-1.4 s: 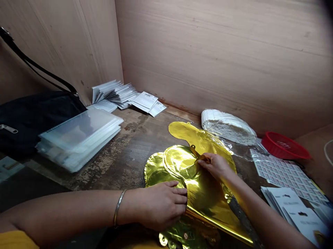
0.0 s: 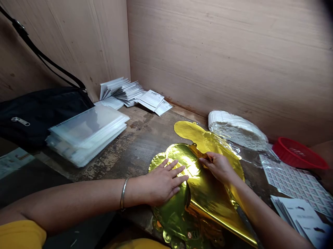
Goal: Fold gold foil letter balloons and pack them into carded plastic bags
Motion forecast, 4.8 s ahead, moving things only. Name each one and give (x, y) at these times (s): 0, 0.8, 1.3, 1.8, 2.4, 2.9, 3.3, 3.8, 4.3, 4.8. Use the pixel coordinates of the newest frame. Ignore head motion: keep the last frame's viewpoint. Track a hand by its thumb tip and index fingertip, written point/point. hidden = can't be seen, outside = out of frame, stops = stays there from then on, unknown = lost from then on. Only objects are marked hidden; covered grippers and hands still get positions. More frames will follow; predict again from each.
gold foil letter balloon: (209, 192) (202, 183) (206, 188) (204, 187) (199, 179) (190, 171) (209, 173) (200, 193) (206, 225) (208, 186)
left hand: (180, 191)/(190, 178) (192, 176)/(198, 166) (191, 180)/(197, 168) (196, 200)/(197, 168) (195, 202)/(198, 169) (188, 152)/(186, 147) (190, 159)/(187, 161) (185, 211)/(188, 223) (195, 202)/(197, 209) (188, 183)/(194, 162)
right hand: (200, 158)/(206, 165) (190, 187)/(191, 168) outside/(187, 208) outside/(199, 221) (199, 189)/(200, 172) (196, 188)/(196, 173) (218, 194)/(228, 172) (213, 215)/(205, 201) (216, 223)/(209, 216) (223, 206)/(220, 216)

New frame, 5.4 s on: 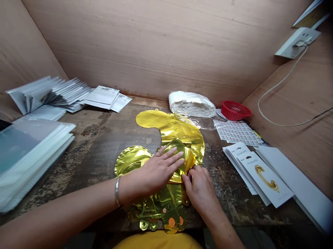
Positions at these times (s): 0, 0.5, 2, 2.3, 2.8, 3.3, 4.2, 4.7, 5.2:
gold foil letter balloon: (176, 163) (178, 166) (169, 182) (169, 173) (170, 176) (168, 179) (171, 198) (170, 188) (171, 180)
left hand: (170, 174)/(181, 165) (175, 180)/(181, 164) (155, 200)/(157, 193) (157, 179)/(154, 180) (166, 186)/(176, 175) (156, 182)/(161, 163) (160, 203)/(170, 196) (156, 197)/(164, 190) (157, 184)/(155, 188)
right hand: (186, 175)/(187, 181) (190, 159)/(191, 148) (183, 189)/(178, 191) (180, 175)/(181, 182) (177, 173)/(181, 181) (173, 195)/(178, 171) (186, 201)/(176, 197) (187, 194)/(183, 190) (183, 186)/(183, 191)

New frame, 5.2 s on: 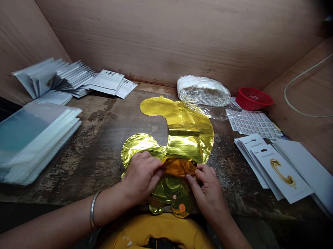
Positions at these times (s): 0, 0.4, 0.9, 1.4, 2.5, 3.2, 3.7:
gold foil letter balloon: (177, 167) (176, 166) (173, 164) (185, 157) outside (173, 159) (171, 169)
white folded card printed with gold C: (281, 173) (281, 173) (281, 173) (281, 173) (302, 162) (159, 150) (168, 150)
left hand: (163, 170)/(161, 174) (163, 166)/(169, 153) (158, 159)/(167, 154) (182, 161)/(174, 158) (287, 137)/(293, 138) (150, 138)/(156, 139) (152, 155)/(165, 143)
right hand: (189, 174)/(189, 179) (189, 170)/(192, 180) (181, 180)/(185, 160) (185, 179)/(195, 158) outside (181, 162)/(186, 144) (167, 163)/(169, 152)

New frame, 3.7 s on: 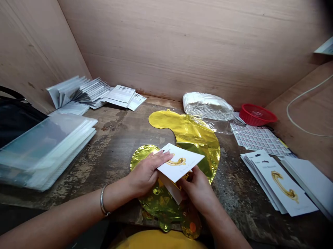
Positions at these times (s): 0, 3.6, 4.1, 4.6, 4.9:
white folded card printed with gold C: (177, 163) (248, 226) (205, 227) (203, 206) (205, 204)
left hand: (161, 167)/(174, 156) (179, 190)/(175, 179) (171, 177)/(168, 183) (174, 181)/(174, 181) (171, 178)/(171, 178)
right hand: (176, 176)/(177, 165) (257, 226)/(242, 214) (219, 220)/(207, 213) (211, 199)/(203, 194) (214, 198)/(208, 195)

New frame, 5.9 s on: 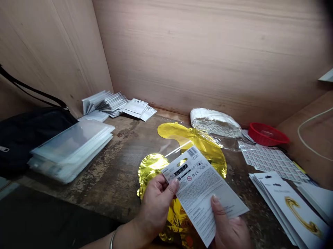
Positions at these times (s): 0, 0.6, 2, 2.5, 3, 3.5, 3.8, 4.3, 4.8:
white folded card printed with gold C: (203, 194) (201, 193) (200, 178) (200, 179) (188, 181) (189, 166) (186, 167) (187, 166) (186, 177)
clear plastic bag: (180, 159) (177, 152) (188, 156) (190, 161) (186, 167) (189, 166) (186, 167) (187, 166) (186, 177)
left hand: (185, 182)/(183, 179) (194, 183)/(191, 175) (200, 179)/(195, 167) (205, 185)/(196, 173) (183, 173)/(195, 180) (201, 197)/(207, 190) (199, 196)/(205, 193) (202, 199)/(200, 199) (184, 197)/(190, 178)
right hand: (210, 193)/(204, 186) (209, 193)/(202, 190) (206, 187)/(199, 180) (207, 187)/(200, 180) (215, 191)/(214, 182) (199, 198)/(194, 191) (197, 193)/(190, 188) (197, 191)/(192, 181) (216, 141)/(212, 143)

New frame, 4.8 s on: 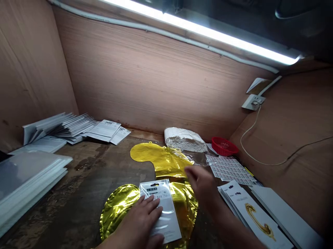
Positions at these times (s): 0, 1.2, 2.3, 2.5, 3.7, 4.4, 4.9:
white folded card printed with gold C: (161, 210) (160, 210) (159, 203) (156, 200) (156, 208) (152, 207) (152, 209)
clear plastic bag: (161, 210) (160, 210) (160, 206) (157, 203) (157, 213) (152, 210) (152, 211)
thin white straw: hidden hidden (191, 238) (181, 229) hidden hidden hidden
left hand: (159, 239)/(165, 210) (161, 237)/(162, 212) (168, 229)/(159, 232) (165, 227)/(160, 224) (162, 217)/(165, 191) outside outside/(141, 247)

